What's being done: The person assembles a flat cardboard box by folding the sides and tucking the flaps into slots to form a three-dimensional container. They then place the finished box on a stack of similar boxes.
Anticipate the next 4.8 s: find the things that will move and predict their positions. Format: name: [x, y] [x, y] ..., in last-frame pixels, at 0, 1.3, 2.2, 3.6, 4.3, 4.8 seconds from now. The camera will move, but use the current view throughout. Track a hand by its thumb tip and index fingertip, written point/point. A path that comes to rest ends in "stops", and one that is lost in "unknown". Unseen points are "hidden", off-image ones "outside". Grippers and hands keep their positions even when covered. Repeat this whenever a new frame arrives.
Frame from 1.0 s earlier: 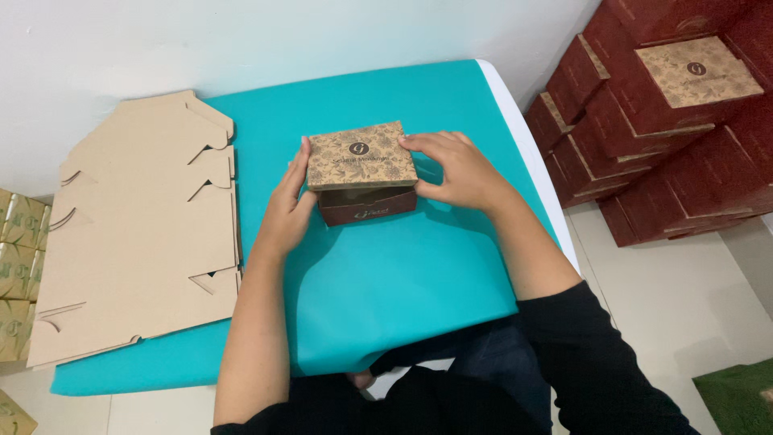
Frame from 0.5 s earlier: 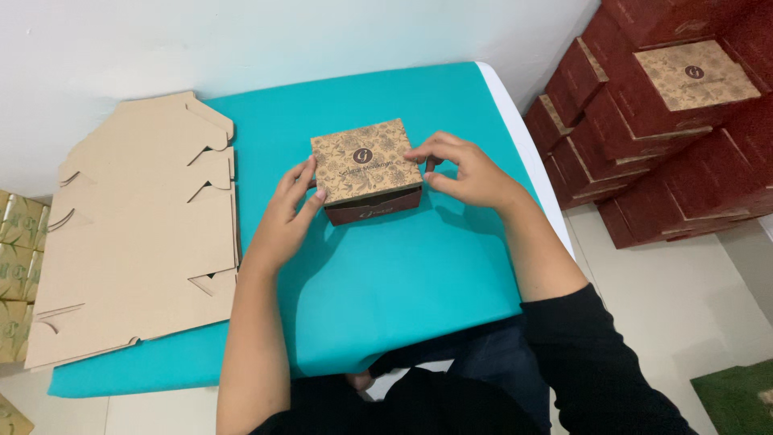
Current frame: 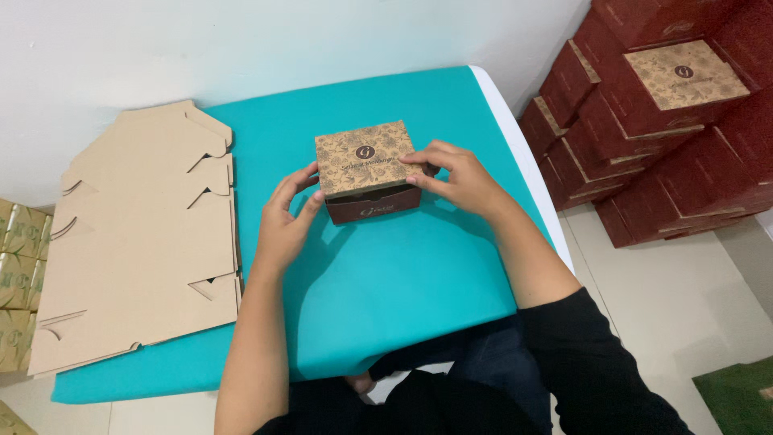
maroon cardboard box with patterned tan lid: [367, 169] [368, 165] [368, 160] [367, 156] [356, 147] [374, 151]
left hand: [324, 193]/[318, 165] [338, 197]/[329, 172] [334, 191]/[331, 183] [323, 179]/[320, 166] [314, 177]/[311, 167] [346, 188]/[325, 175]
right hand: [409, 180]/[403, 161] [413, 173]/[404, 160] [410, 178]/[408, 162] [411, 182]/[404, 157] [403, 169]/[413, 138] [383, 190]/[366, 176]

